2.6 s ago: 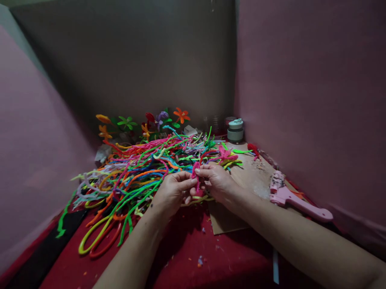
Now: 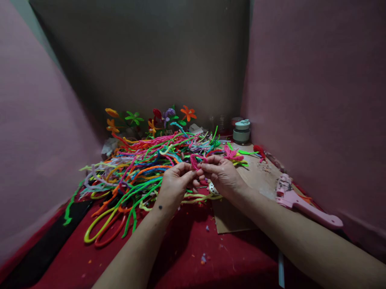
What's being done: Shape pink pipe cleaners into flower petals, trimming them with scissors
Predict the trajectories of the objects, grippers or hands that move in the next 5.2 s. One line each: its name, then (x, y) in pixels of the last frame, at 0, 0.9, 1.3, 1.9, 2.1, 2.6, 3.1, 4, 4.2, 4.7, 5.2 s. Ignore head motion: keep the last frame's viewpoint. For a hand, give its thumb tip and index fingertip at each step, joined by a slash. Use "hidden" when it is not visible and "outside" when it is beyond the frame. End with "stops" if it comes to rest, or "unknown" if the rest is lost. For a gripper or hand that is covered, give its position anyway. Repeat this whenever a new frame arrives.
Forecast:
pink pipe cleaner petal: (194, 165) (196, 165) (196, 165) (197, 165) (198, 165) (200, 168) (201, 170) (201, 167) (202, 170) (203, 172) (198, 164)
left hand: (203, 172)/(198, 173) (202, 172)/(198, 174) (202, 174)/(197, 175) (201, 172)/(197, 174) (202, 172)/(199, 174) (202, 173)/(199, 175) (197, 174)/(194, 177) (202, 176)/(201, 181) (204, 178)/(202, 183) (206, 179)/(199, 186) (201, 170)/(196, 169)
right hand: (201, 165)/(207, 163) (203, 167)/(204, 167) (205, 169)/(205, 168) (199, 170)/(203, 172) (197, 170)/(203, 172) (200, 165)/(201, 168) (200, 165)/(201, 172) (198, 168)/(202, 171) (202, 163)/(207, 170) (203, 164)/(209, 169) (199, 168)/(201, 173)

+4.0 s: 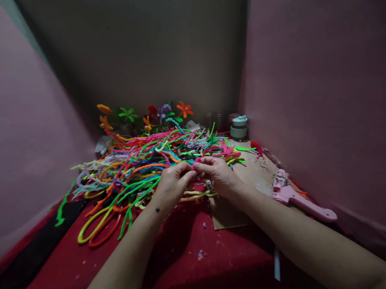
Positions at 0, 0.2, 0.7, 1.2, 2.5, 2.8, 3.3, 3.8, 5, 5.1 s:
pink pipe cleaner petal: (197, 164) (198, 167) (199, 169) (194, 161) (189, 172) (188, 173) (188, 171) (189, 173) (187, 174) (186, 171)
left hand: (199, 173)/(197, 178) (200, 175)/(198, 180) (202, 177)/(195, 183) (196, 167)/(192, 166) (188, 164)/(188, 170) (189, 165)/(188, 170) (187, 168)/(187, 171) (191, 172)/(191, 176) (188, 167)/(186, 175) (188, 167)/(185, 174)
right hand: (194, 165)/(198, 168) (198, 160)/(203, 167) (199, 161)/(205, 166) (194, 165)/(197, 170) (188, 175)/(195, 183) (189, 176)/(194, 183) (187, 175)/(194, 183) (189, 180)/(195, 185) (188, 173)/(193, 179) (186, 177)/(193, 182)

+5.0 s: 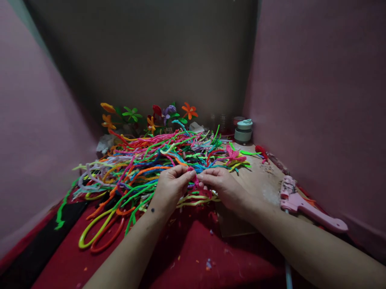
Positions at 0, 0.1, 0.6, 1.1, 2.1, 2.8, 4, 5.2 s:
pink pipe cleaner petal: (195, 178) (195, 175) (201, 170) (200, 172) (195, 179) (197, 179) (196, 174) (211, 165)
left hand: (197, 171)/(194, 179) (197, 171)/(194, 178) (199, 180)/(197, 185) (194, 172)/(193, 176) (197, 180)/(193, 180) (197, 181)/(195, 177) (199, 173)/(199, 175) (210, 178)/(208, 180)
right hand: (197, 177)/(202, 184) (195, 181)/(202, 187) (202, 175)/(207, 181) (201, 178)/(208, 182) (198, 187)/(202, 190) (200, 186)/(203, 191) (199, 181)/(204, 186) (209, 164)/(212, 167)

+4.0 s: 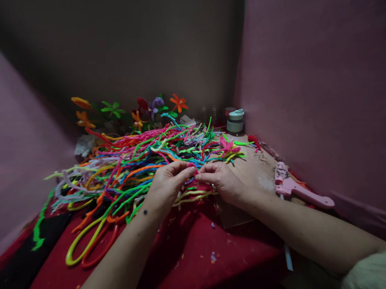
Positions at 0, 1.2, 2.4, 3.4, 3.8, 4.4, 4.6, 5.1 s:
pink pipe cleaner petal: (192, 169) (207, 159) (201, 170) (198, 177) (197, 170) (199, 171) (202, 170) (201, 173)
left hand: (196, 168)/(195, 171) (208, 173)/(205, 174) (198, 172)/(196, 176) (200, 176)/(198, 179) (201, 178)/(197, 175) (196, 178)/(196, 179) (196, 181)/(202, 182) (198, 181)/(196, 186)
right hand: (196, 177)/(202, 182) (205, 158)/(208, 161) (199, 170)/(202, 173) (200, 168)/(202, 170) (198, 170)/(202, 172) (200, 177)/(205, 181) (200, 177)/(204, 181) (200, 177)/(202, 183)

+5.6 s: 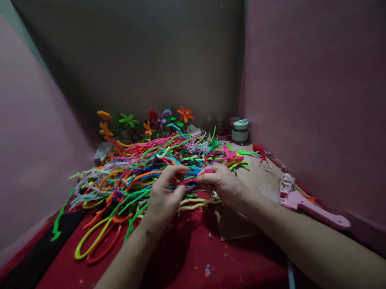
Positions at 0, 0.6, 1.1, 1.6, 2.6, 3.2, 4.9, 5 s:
pink pipe cleaner petal: (199, 176) (200, 178) (197, 177) (200, 178) (202, 173) (200, 153) hidden hidden
left hand: (187, 181)/(188, 171) (195, 188)/(195, 199) (184, 184)/(189, 179) (195, 194)/(193, 203) (201, 189)/(207, 198) (199, 169)/(197, 174) (235, 184)/(237, 180) (228, 171)/(230, 166)
right hand: (199, 181)/(208, 186) (198, 182)/(201, 185) (197, 178)/(201, 182) (198, 182)/(203, 186) (200, 170)/(200, 174) (199, 179)/(202, 187) (305, 197)/(295, 186) unknown

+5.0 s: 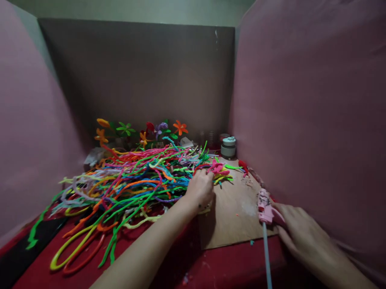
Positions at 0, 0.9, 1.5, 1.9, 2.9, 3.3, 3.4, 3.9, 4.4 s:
pink hot glue gun: (267, 211) (250, 191) (253, 189) (244, 186) (244, 186) (244, 186) (244, 186) (244, 186) hidden
pink pipe cleaner strand: hidden hidden hidden hidden (154, 152) (148, 154) (146, 155) (146, 156) (146, 136)
left hand: (213, 184)/(215, 180) (214, 169)/(215, 170) (210, 168)/(211, 166) (185, 165)/(187, 167) (147, 152)/(150, 153) (143, 152)/(146, 151) (139, 151)/(142, 149) (136, 169)/(140, 170) (162, 162)/(161, 154)

